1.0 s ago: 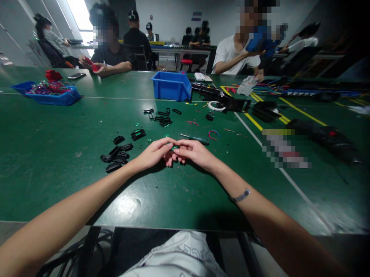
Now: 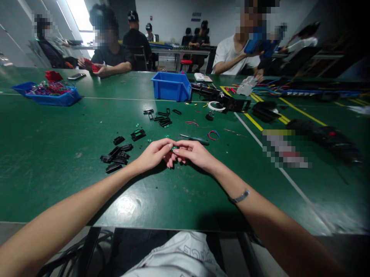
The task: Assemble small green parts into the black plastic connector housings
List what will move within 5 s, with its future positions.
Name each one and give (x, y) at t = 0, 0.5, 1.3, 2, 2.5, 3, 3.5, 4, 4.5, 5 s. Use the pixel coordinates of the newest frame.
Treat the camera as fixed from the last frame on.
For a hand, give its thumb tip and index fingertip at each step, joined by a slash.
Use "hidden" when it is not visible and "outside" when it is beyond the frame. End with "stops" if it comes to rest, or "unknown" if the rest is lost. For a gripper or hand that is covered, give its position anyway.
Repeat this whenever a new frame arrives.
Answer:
left hand: (174, 145)/(179, 146) (174, 145)/(179, 146) (174, 145)/(180, 145) (174, 146)/(179, 147) (174, 145)/(180, 146) (174, 146)/(180, 146) (173, 145)/(180, 145) (173, 145)/(180, 144) (175, 150)/(180, 145) (175, 154)/(180, 148)

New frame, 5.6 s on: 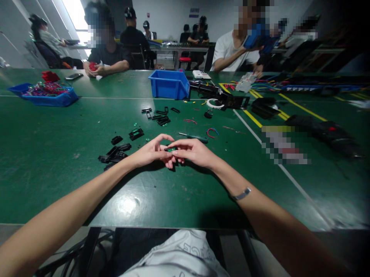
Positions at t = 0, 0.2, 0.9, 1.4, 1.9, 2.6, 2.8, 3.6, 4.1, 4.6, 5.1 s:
left hand: (172, 155)/(174, 142) (172, 155)/(177, 144) (172, 156)/(172, 153) stops

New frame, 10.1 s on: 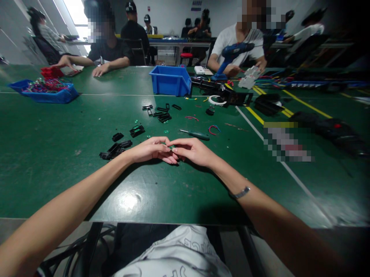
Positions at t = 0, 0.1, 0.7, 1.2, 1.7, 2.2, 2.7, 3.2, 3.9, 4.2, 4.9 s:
left hand: (172, 151)/(171, 150) (172, 150)/(171, 150) (174, 149)/(175, 151) (173, 146)/(175, 150) (174, 148)/(175, 151) (173, 148)/(175, 149) (174, 146)/(176, 150) (175, 145)/(174, 147) (173, 141)/(174, 140) (173, 141)/(177, 139) (173, 146)/(179, 140)
right hand: (173, 151)/(166, 147) (173, 151)/(166, 147) (175, 145)/(169, 151) (175, 144)/(169, 147) (175, 145)/(169, 147) (175, 145)/(168, 146) (176, 144)/(169, 147) (175, 146)/(168, 143) (177, 141)/(176, 142) stops

